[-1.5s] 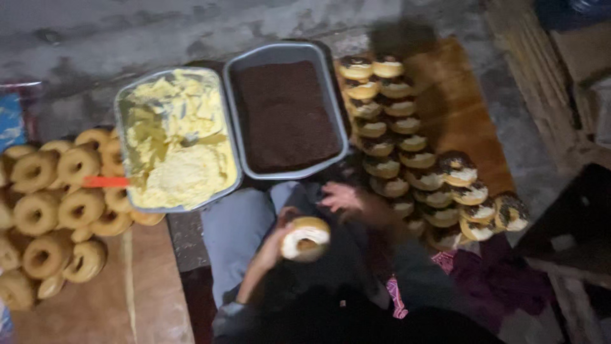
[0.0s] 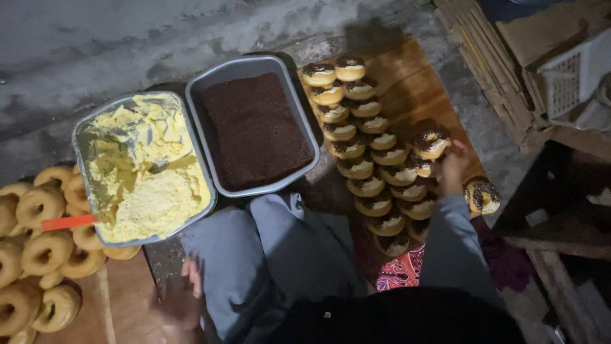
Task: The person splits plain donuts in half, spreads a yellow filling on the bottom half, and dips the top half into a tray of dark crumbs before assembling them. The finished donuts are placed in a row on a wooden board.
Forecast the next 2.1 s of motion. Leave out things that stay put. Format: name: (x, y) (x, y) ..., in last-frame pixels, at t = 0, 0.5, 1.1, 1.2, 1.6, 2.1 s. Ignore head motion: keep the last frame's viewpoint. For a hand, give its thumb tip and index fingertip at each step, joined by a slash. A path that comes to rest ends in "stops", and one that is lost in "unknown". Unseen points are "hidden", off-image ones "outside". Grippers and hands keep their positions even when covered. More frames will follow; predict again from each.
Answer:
plain golden donut: (13, 308) (13, 308) (13, 308) outside outside (54, 304)
left hand: (150, 288)/(168, 273) (118, 332)/(130, 317) (16, 278)/(16, 292) outside outside (50, 309)/(42, 311)
right hand: (447, 138)/(451, 130) (423, 148)/(437, 153) (355, 189)/(365, 187) (353, 190)/(362, 187) (332, 202)/(340, 196) (255, 218)/(250, 206)

